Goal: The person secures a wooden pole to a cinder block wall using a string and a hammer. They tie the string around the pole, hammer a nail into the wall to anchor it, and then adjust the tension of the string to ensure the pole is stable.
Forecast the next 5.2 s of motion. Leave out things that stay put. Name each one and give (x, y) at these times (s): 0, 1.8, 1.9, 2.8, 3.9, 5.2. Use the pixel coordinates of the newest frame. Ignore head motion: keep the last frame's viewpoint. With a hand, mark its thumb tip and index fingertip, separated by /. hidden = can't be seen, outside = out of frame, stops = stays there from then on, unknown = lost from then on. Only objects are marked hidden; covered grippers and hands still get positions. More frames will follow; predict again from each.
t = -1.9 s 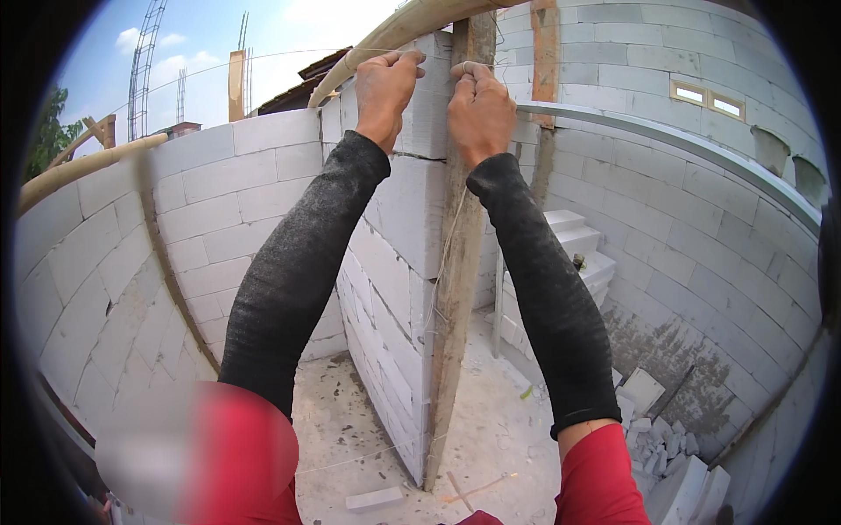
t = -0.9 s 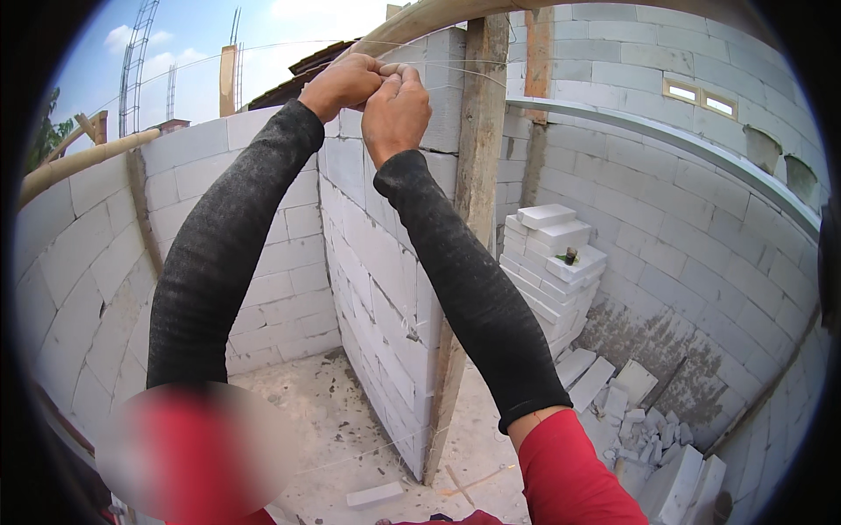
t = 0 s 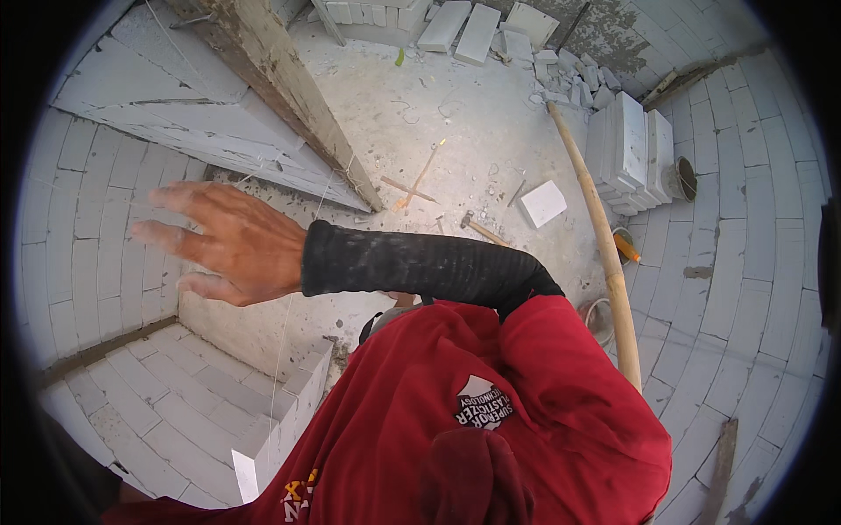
wooden-handled hammer: (484, 230) (484, 230) (484, 230) (484, 230) (484, 230) outside
right hand: (195, 283)/(164, 214) (451, 395)/(447, 397) (456, 398)/(453, 400) (505, 374)/(506, 379) (440, 275)/(443, 270) (436, 48)/(454, 28)

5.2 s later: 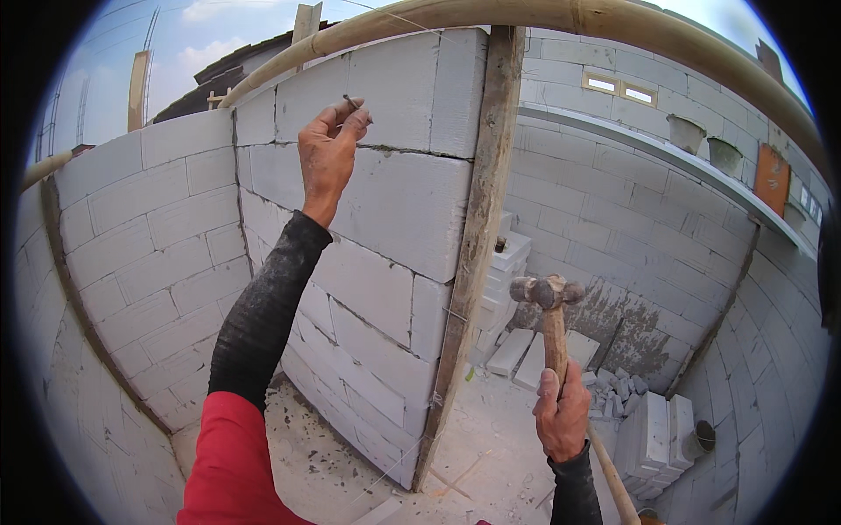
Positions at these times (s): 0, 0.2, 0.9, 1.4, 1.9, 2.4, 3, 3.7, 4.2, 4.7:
thin white string: (407, 18) (407, 18) (407, 18) (407, 18) (407, 18) (407, 18) (407, 18) (407, 18) (410, 70) (413, 104)
wooden-handled hammer: (555, 335) (504, 162) (404, 49) (413, 57) (430, 101) (525, 470) hidden hidden hidden hidden
steel nail: (356, 108) (368, 70) (376, 69) (380, 77) (369, 75) (414, 75) stops
left hand: (359, 115)/(357, 106) (377, 74)/(379, 68) (385, 79)/(391, 72) (390, 80)/(394, 72) (381, 86)/(383, 77) (424, 100)/(414, 99) (401, 212)/(373, 203) (321, 291)/(309, 297) (341, 270)/(325, 268) (383, 253)/(349, 252)
right hand: (542, 377)/(548, 368) (518, 224)/(538, 208) (412, 83)/(443, 82) (417, 90)/(446, 89) (440, 152)/(464, 152) (519, 486)/(520, 490) (506, 470)/(517, 458) (506, 181)/(479, 170) (480, 189)/(451, 178) (479, 130)/(461, 133)

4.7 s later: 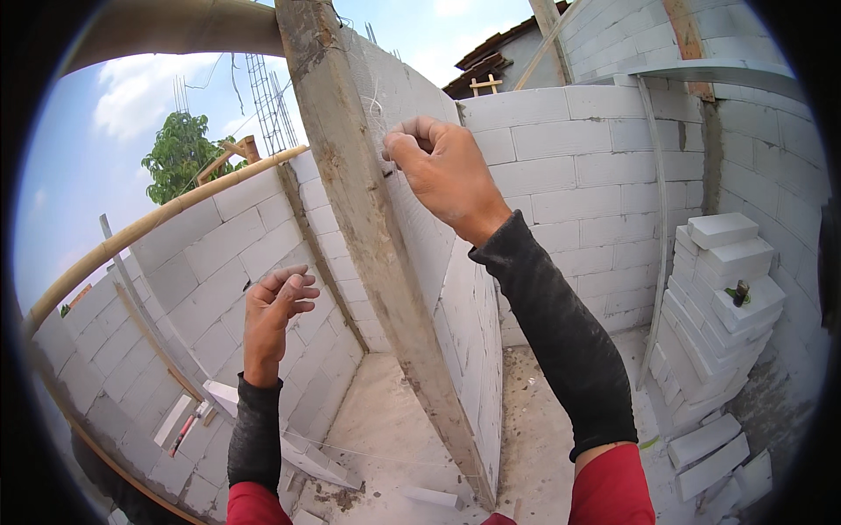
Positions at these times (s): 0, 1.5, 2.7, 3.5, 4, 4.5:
thin white string: (381, 121) (270, 89) (273, 127) (280, 109) (289, 99) (289, 91)
left hand: (296, 277)/(306, 270) (403, 138)/(371, 101) (317, 117)/(335, 107) (295, 119)/(313, 110) (296, 112)/(313, 103) (289, 109)/(308, 99)
right hand: (401, 133)/(391, 145) (286, 83)/(311, 73) (337, 201)/(352, 203) (331, 60)/(318, 51) (322, 74)/(306, 57) (332, 63)/(316, 55)

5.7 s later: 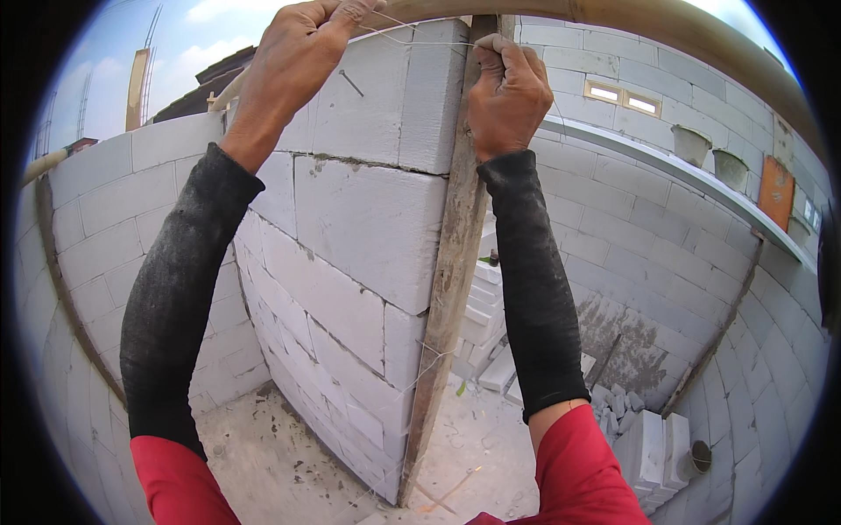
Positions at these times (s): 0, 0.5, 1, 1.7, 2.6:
thin white string: (420, 42) (394, 22) (412, 31) (397, 29) (410, 42)
left hand: (371, 17)/(364, 23) (331, 54)/(331, 55) (341, 89)/(335, 89) (338, 67)/(331, 71) (342, 70)/(339, 66)
right hand: (483, 56)/(481, 48) (472, 59)/(472, 50) (465, 65)/(466, 54) (463, 64)/(464, 57) (462, 63)/(465, 61)

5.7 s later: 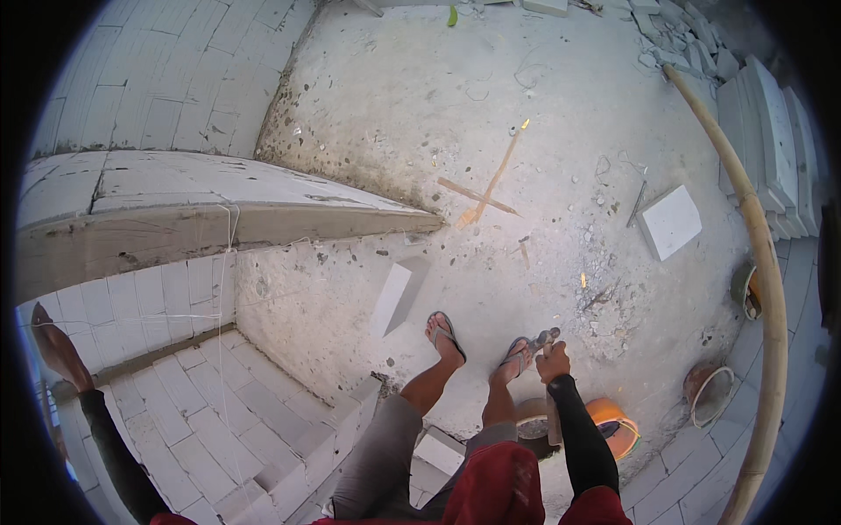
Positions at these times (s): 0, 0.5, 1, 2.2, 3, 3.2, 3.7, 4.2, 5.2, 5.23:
thin white string: (118, 319) hidden hidden hidden (81, 335) (123, 335) hidden hidden hidden hidden
wooden-handled hammer: (551, 374) (51, 258) hidden (292, 258) (642, 319) (607, 294) stops
left hand: (43, 320)/(41, 312) (65, 287)/(59, 283) (72, 288)/(68, 285) (69, 310)/(69, 306) (129, 373)/(131, 370) (181, 406)/(176, 398) (229, 398)/(231, 385) (222, 427)/(190, 396) (228, 435)/(207, 416) (228, 435)/(207, 416)

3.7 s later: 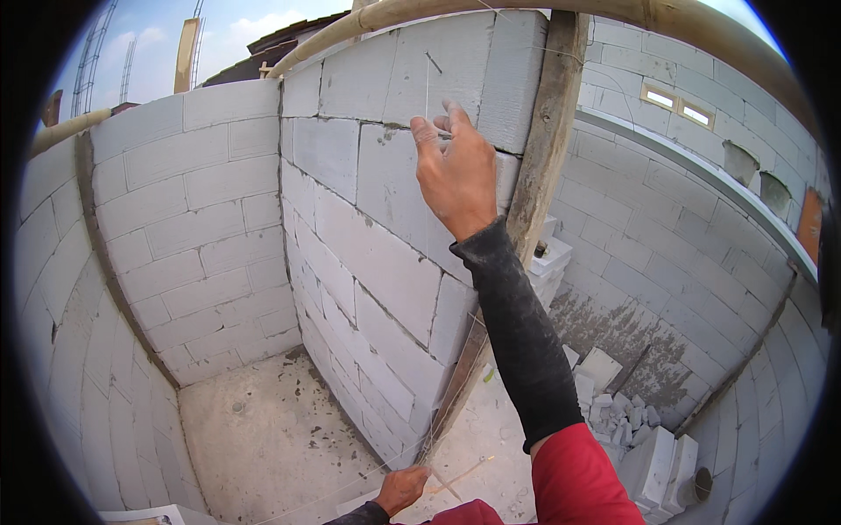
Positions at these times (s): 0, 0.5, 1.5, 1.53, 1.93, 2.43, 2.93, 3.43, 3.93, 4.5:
thin white string: (428, 112) (473, 179) (461, 73) (455, 72) (474, 58) (436, 175) (433, 466) (417, 441) (461, 448) (517, 416)
left hand: (426, 478)/(425, 475) (421, 485)/(423, 467) (362, 493)/(360, 478) (361, 494)/(358, 478) (347, 496)/(343, 482) (351, 489)/(351, 474) (355, 495)/(354, 485) (414, 445)/(407, 434) (455, 492)/(462, 489) (434, 503)/(429, 507)
right hand: (426, 130)/(451, 116) (468, 86)/(465, 82) (459, 62)/(461, 69) (455, 57)/(456, 65) (416, 82)/(423, 84) (406, 279)/(424, 255) (472, 436)/(474, 436) (420, 445)/(423, 438) (476, 429)/(458, 422) (594, 299)/(587, 312)

